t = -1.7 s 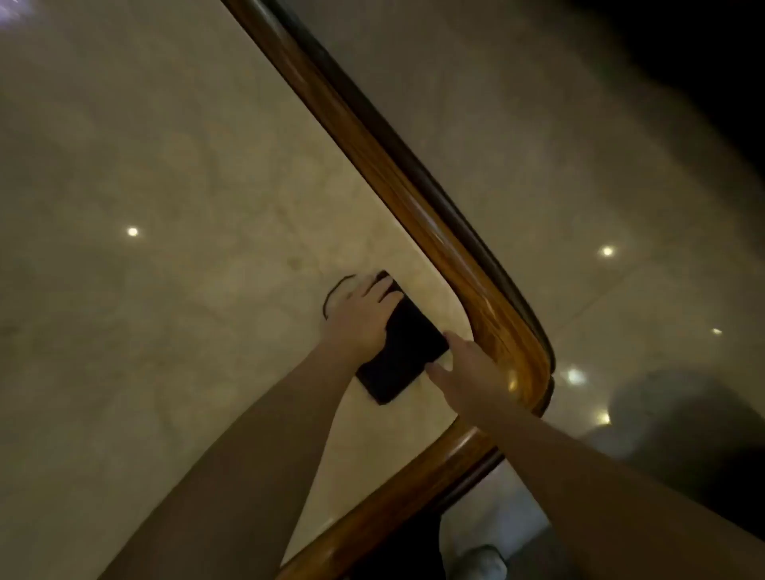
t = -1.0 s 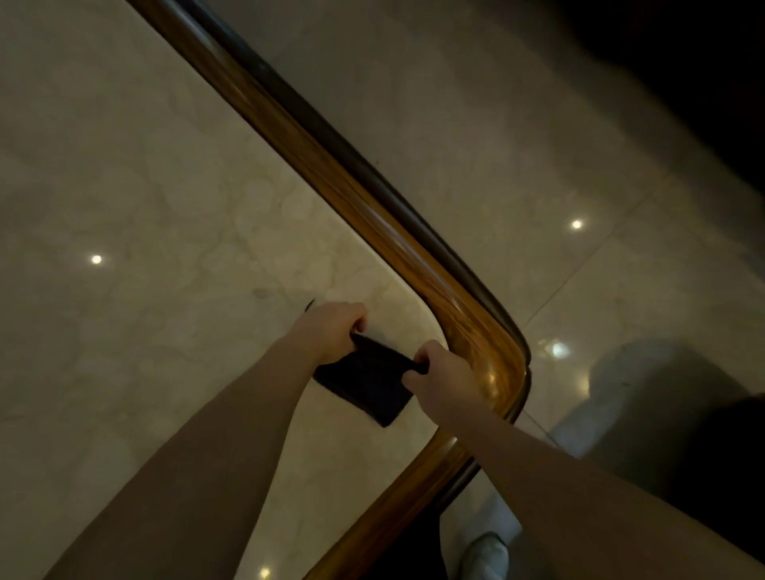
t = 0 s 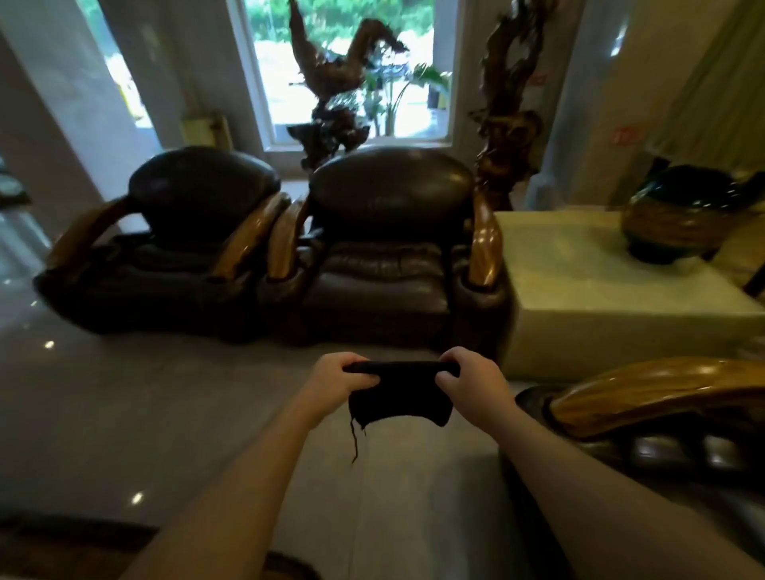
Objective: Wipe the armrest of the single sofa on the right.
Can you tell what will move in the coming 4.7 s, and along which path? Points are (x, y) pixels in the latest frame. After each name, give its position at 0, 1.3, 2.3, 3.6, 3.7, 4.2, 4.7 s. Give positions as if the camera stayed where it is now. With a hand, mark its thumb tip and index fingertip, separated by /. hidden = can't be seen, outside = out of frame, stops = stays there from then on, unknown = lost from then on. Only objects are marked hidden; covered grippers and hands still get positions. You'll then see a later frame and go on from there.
dark folded rag: (402, 390) (487, 229) (492, 225) (485, 238) (485, 238) (484, 234) (483, 219)
left hand: (375, 382)/(378, 374) (476, 207)/(481, 205) (482, 219)/(485, 219) (484, 243)/(481, 239) (484, 243)/(481, 238) (483, 241)/(480, 235) (483, 223)/(480, 218)
right hand: (436, 371)/(435, 366) (517, 212)/(511, 217) (508, 219)/(505, 223) (487, 242)/(487, 237) (487, 242)/(487, 236) (485, 240)/(484, 234) (485, 226)/(484, 220)

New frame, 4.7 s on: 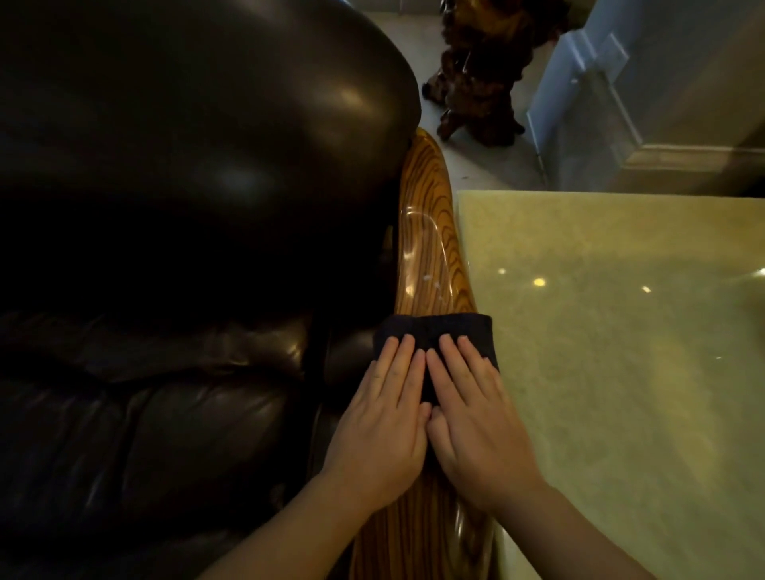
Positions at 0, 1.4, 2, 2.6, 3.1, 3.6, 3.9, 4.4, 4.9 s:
dark folded rag: (429, 356) (427, 233) (428, 234) (429, 299) (427, 366) (422, 460) (415, 530) outside outside
left hand: (425, 401)/(417, 346) (430, 257)/(423, 218) (428, 258)/(420, 217) (427, 324)/(418, 279) (422, 396)/(411, 344) (415, 507)/(402, 439) outside/(395, 513) outside/(397, 562) (383, 532)/(327, 460)
right hand: (431, 405)/(432, 350) (430, 252)/(428, 213) (428, 253)/(432, 214) (428, 322)/(430, 276) (430, 398)/(429, 343) (422, 510)/(424, 441) outside/(417, 512) outside/(410, 570) (473, 554)/(518, 492)

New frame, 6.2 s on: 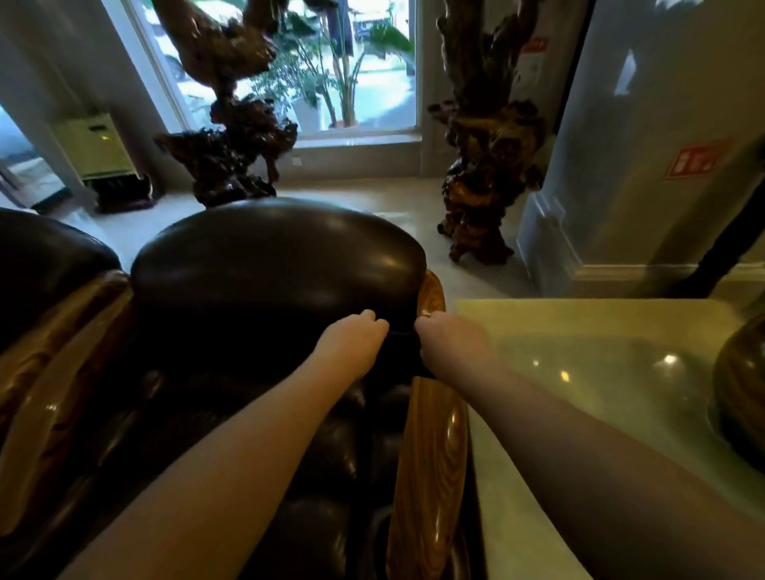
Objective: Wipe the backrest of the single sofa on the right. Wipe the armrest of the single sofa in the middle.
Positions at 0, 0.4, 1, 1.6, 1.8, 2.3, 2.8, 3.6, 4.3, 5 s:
dark folded rag: (405, 355) (393, 334) (220, 368) (97, 410) (67, 420) outside outside outside outside (7, 439)
left hand: (374, 349)/(385, 331) (364, 318)/(375, 302) (198, 349)/(226, 331) (62, 394)/(85, 381) (24, 416)/(52, 399) outside outside outside outside (2, 417)/(14, 409)
right hand: (423, 343)/(426, 345) (412, 311)/(418, 321) (240, 350)/(239, 365) (117, 393)/(122, 402) (82, 404)/(98, 408) outside outside outside outside (36, 419)/(47, 411)

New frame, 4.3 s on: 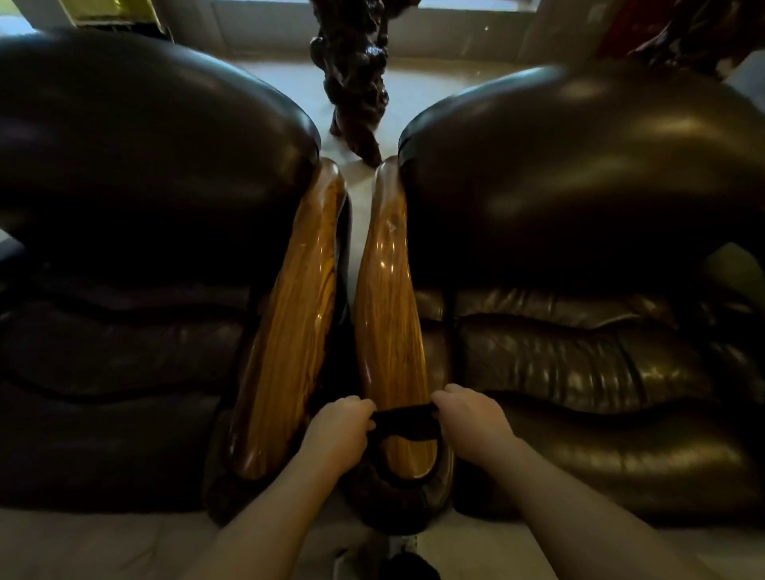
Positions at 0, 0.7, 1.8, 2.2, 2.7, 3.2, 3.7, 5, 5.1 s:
dark folded rag: (405, 422) (393, 371) (392, 350) (389, 325) (387, 282) (388, 250) (388, 226) (387, 248) (387, 257)
left hand: (372, 418)/(379, 411) (371, 346)/(370, 336) (392, 374)/(392, 347) (387, 345)/(388, 318) (385, 295)/(388, 271) (385, 264)/(389, 242) (387, 239)/(389, 218) (386, 261)/(386, 238) (386, 270)/(386, 246)
right hand: (433, 416)/(430, 414) (414, 347)/(412, 336) (397, 371)/(399, 346) (393, 340)/(396, 318) (388, 298)/(394, 275) (387, 266)/(393, 243) (388, 240)/(393, 218) (388, 264)/(391, 239) (387, 272)/(392, 247)

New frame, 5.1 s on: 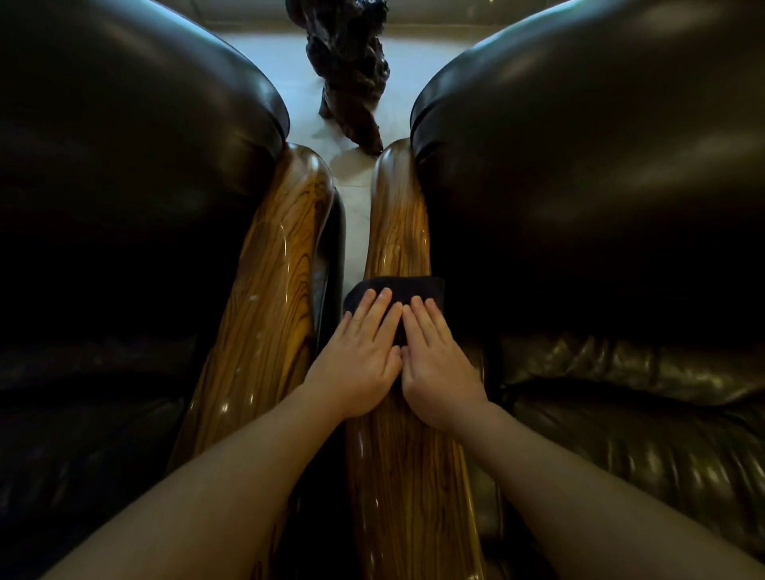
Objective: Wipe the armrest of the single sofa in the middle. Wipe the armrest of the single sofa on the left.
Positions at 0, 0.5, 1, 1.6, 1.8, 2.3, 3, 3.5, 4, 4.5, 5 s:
dark folded rag: (399, 318) (401, 410) (409, 505) (405, 522) (406, 523) outside outside outside outside (180, 529) (206, 508)
left hand: (398, 344)/(397, 298) (403, 444)/(398, 386) (412, 554)/(404, 489) (365, 475)/(350, 410) (359, 471)/(360, 439) (316, 579)/(343, 540) outside outside (94, 555)/(124, 520) (165, 522)/(169, 468) (184, 542)/(197, 481)
right hand: (401, 347)/(407, 299) (409, 445)/(415, 390) (417, 549)/(424, 486) (436, 487)/(436, 424) (430, 482)/(425, 431) (428, 566)/(431, 575) outside outside (189, 565)/(193, 535) (197, 545)/(216, 483) (192, 561)/(217, 498)

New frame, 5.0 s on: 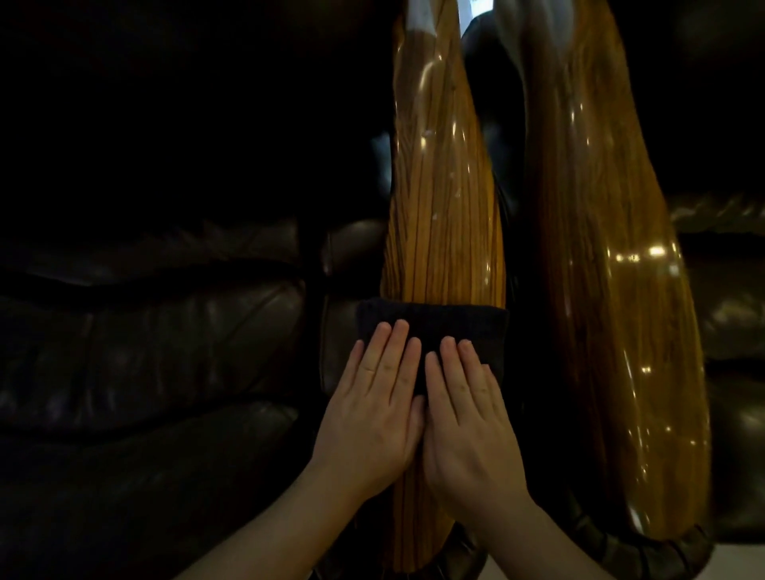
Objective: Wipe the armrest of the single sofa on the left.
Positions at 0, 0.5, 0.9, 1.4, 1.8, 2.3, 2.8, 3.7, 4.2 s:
dark folded rag: (428, 362) (435, 295) (439, 200) (436, 140) (430, 92) (429, 60) (430, 106) (434, 323) (429, 403)
left hand: (420, 393)/(408, 339) (429, 328)/(414, 273) (436, 226)/(419, 176) (436, 159)/(422, 112) (433, 112)/(417, 64) (430, 81)/(412, 36) (427, 130)/(410, 85) (431, 358)/(412, 305) (426, 439)/(415, 384)
right hand: (428, 409)/(434, 353) (435, 342)/(436, 287) (440, 238)/(439, 189) (442, 170)/(435, 123) (438, 117)/(427, 68) (434, 82)/(429, 36) (433, 129)/(430, 88) (438, 370)/(441, 318) (431, 449)/(435, 390)

